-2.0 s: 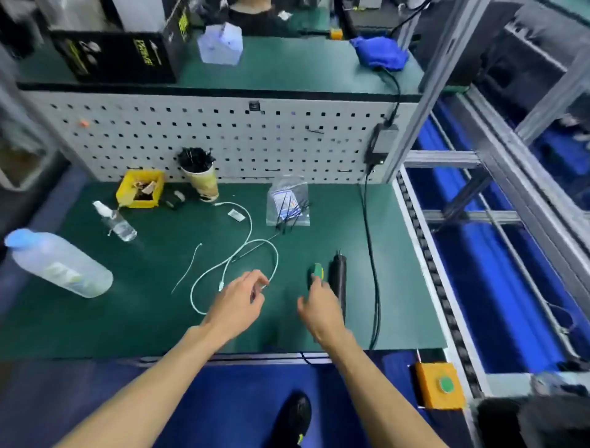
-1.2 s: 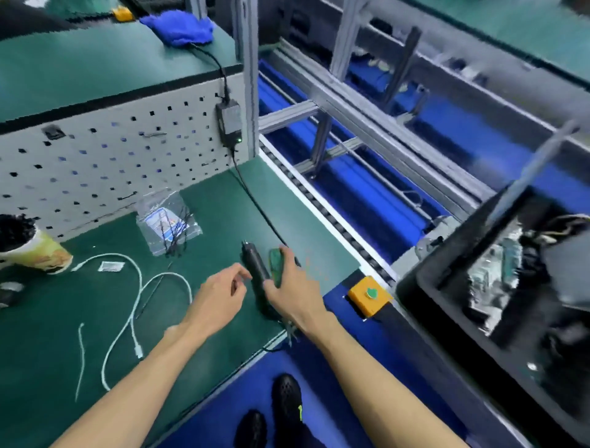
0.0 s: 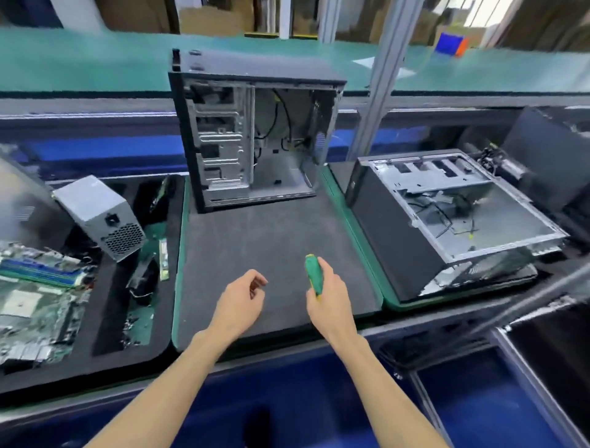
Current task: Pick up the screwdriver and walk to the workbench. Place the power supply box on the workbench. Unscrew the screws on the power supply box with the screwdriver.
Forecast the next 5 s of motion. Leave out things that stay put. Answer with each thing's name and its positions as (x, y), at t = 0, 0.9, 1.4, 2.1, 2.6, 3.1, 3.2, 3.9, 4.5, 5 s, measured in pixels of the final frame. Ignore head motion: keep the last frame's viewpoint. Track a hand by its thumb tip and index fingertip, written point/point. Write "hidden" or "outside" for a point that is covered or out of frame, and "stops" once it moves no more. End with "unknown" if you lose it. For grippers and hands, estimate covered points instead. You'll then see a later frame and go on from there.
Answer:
green and yellow screwdriver: (316, 285) (347, 249) (344, 255) (344, 255) (344, 255) (344, 255) (344, 255) (349, 256) (305, 224) (294, 243)
gray metal power supply box: (100, 217) (100, 217) (100, 217) (105, 218) (134, 218) (250, 241) (264, 249) (266, 266) (271, 266) (256, 270)
left hand: (258, 290)/(265, 288) (294, 232)/(301, 230) (196, 238)/(203, 233) (60, 261)/(67, 256) (65, 212)/(57, 211) (199, 205)/(225, 216) (217, 214)/(237, 228) (240, 215)/(238, 216) (248, 234)/(235, 246) (250, 222)/(251, 219)
right hand: (313, 288)/(319, 257) (337, 239)/(350, 233) (217, 216)/(218, 201) (73, 221)/(96, 182) (134, 200)/(155, 192) (263, 234)/(267, 242) (275, 236)/(283, 249) (337, 249)/(357, 247) (292, 219)/(293, 229) (284, 244)/(291, 254)

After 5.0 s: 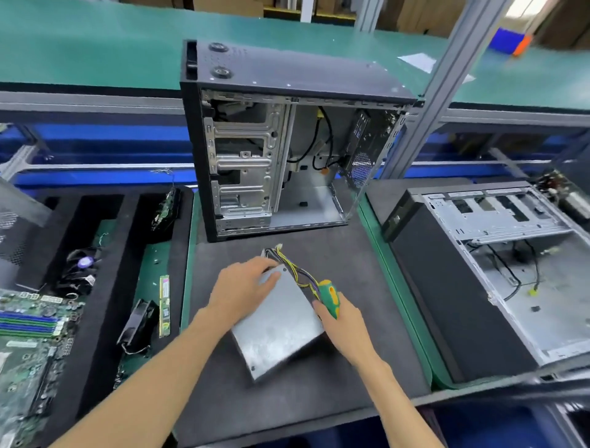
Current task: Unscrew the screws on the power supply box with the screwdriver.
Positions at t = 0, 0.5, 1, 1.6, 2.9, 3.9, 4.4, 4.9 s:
green and yellow screwdriver: (330, 303) (351, 261) (266, 256) (266, 310) (265, 313) (218, 347) (221, 325) (233, 360)
gray metal power supply box: (277, 321) (270, 323) (269, 319) (272, 319) (274, 318) (270, 324) (268, 338) (270, 336)
left hand: (275, 270)/(275, 263) (257, 295)/(232, 287) (271, 295)/(245, 275) (255, 290)/(239, 274) (255, 292)/(241, 276) (252, 302)/(243, 297) (238, 378)/(237, 339) (253, 372)/(233, 337)
right hand: (316, 302)/(324, 315) (342, 234)/(344, 254) (254, 233)/(264, 254) (254, 302)/(262, 317) (255, 306)/(261, 321) (212, 306)/(231, 320) (208, 321)/(229, 310) (214, 304)/(247, 319)

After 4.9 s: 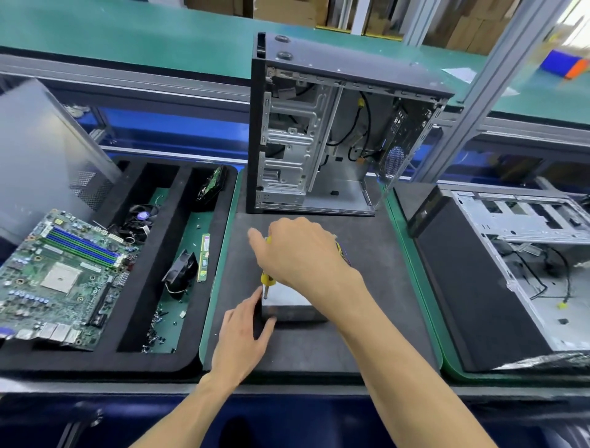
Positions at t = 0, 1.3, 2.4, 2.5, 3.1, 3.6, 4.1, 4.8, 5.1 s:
green and yellow screwdriver: (267, 274) (281, 271) (275, 269) stops
right hand: (257, 231)/(281, 250) (272, 238)/(284, 243) (267, 249)/(257, 215) (263, 242)/(262, 217) (264, 255)/(255, 226) (254, 238)/(255, 230) (264, 252)/(262, 230) (268, 239)/(264, 243) (264, 238)/(258, 242)

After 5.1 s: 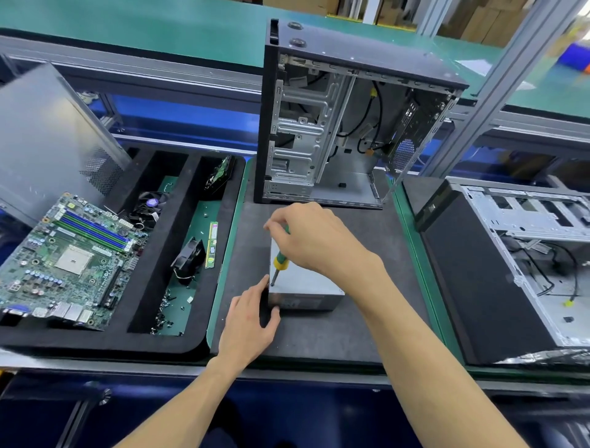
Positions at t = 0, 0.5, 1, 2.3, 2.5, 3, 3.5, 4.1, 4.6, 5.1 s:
green and yellow screwdriver: (281, 259) (278, 245) (285, 246) (327, 244) (351, 243) (389, 256) (374, 257) (365, 254) stops
small black screw: (273, 285) (273, 285) (273, 283) hidden hidden hidden hidden (323, 336) stops
left hand: (276, 309)/(266, 275) (262, 297)/(266, 276) (273, 285)/(273, 282) (277, 276)/(279, 277) (331, 319)/(331, 322) (324, 335)/(325, 330) (331, 311)/(330, 315) (340, 288)/(342, 285) (344, 289)/(342, 286) (319, 278)/(341, 273)
right hand: (274, 225)/(268, 229) (261, 238)/(273, 225) (267, 230)/(281, 223) (321, 230)/(329, 221) (349, 226)/(360, 220) (388, 238)/(399, 235) (365, 229)/(377, 241) (352, 231)/(356, 230) (357, 230)/(361, 220) (356, 230)/(358, 217)

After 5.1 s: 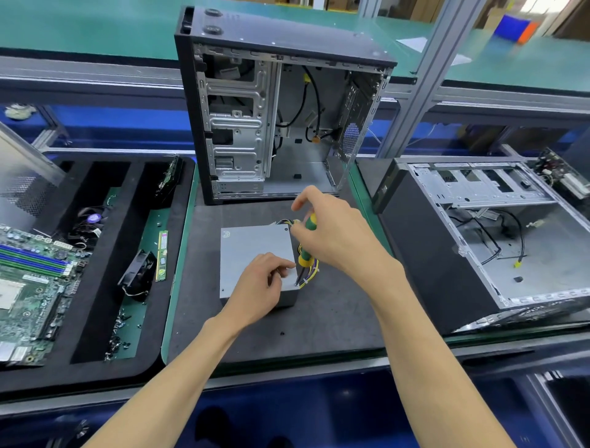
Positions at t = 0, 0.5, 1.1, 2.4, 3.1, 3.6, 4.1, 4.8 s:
green and yellow screwdriver: (307, 248) (306, 252) (312, 251) (309, 250) (311, 246) (308, 241) (336, 233) (347, 271)
left hand: (271, 276)/(293, 267) (298, 283)/(297, 282) (293, 286)/(299, 280) (297, 286)/(298, 284) (300, 284)/(294, 281) (298, 283)/(296, 281) (302, 279)/(292, 282) (280, 331)/(280, 330)
right hand: (295, 223)/(297, 209) (292, 217)/(304, 231) (298, 231)/(304, 222) (297, 235)/(297, 214) (295, 230)/(310, 224) (296, 234)/(306, 219) (338, 213)/(347, 206) (360, 242)/(363, 239)

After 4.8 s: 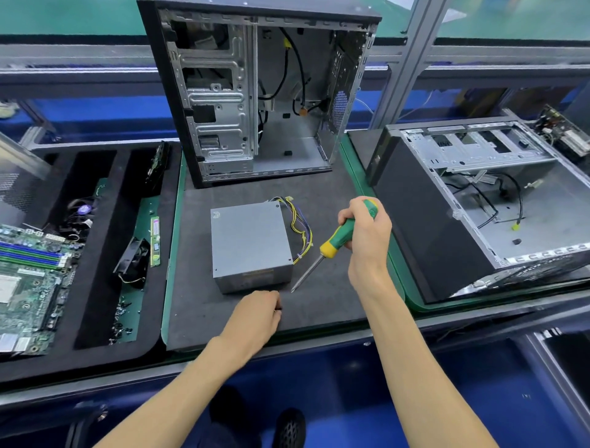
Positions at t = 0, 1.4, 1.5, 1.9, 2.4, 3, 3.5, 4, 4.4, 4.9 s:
green and yellow screwdriver: (337, 240) (262, 179) (269, 180) (294, 163) (300, 162) (297, 161) (298, 159) (290, 160) (279, 164) (265, 161)
left hand: (277, 306)/(278, 306) (213, 215)/(214, 214) (212, 217)/(215, 212) (246, 187)/(250, 182) (276, 213)/(273, 200) (275, 212)/(272, 200) (276, 213)/(273, 201) (275, 213)/(272, 201) (276, 214)/(272, 202) (273, 208)/(275, 201)
right hand: (348, 210)/(351, 207) (278, 163)/(280, 167) (286, 164)/(288, 167) (311, 137)/(316, 138) (308, 139)/(317, 138) (303, 138)/(312, 136) (305, 137)/(314, 135) (289, 145)/(299, 141) (274, 129)/(286, 145) (245, 150)/(245, 128)

